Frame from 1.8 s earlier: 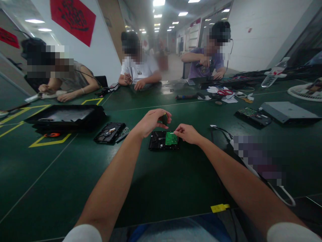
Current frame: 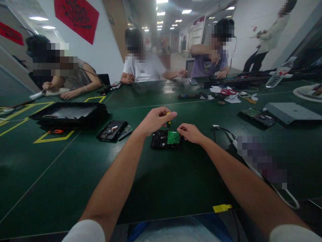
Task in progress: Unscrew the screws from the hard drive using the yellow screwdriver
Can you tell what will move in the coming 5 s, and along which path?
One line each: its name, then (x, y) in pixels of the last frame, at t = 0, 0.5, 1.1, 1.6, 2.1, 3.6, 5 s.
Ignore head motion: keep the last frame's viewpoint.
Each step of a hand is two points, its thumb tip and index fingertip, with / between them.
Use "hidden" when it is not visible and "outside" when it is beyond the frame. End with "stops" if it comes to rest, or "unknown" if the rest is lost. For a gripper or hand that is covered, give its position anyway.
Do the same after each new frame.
left hand: (177, 113)/(172, 119) (174, 111)/(175, 116) (173, 111)/(174, 116) (172, 110)/(173, 114) (172, 110)/(172, 113) (171, 111)/(174, 113) (172, 112)/(174, 111)

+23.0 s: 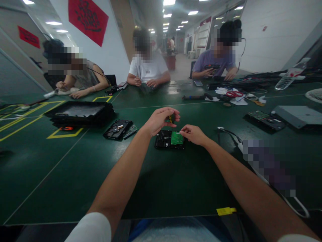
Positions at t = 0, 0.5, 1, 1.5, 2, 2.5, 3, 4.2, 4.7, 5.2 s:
left hand: (175, 110)/(179, 114) (180, 112)/(177, 115) (175, 110)/(179, 115) (182, 113)/(175, 115) (179, 111)/(180, 113) (175, 109)/(177, 115) (179, 109)/(178, 113) (181, 113)/(178, 116) (177, 109)/(179, 114) (180, 112)/(176, 115)

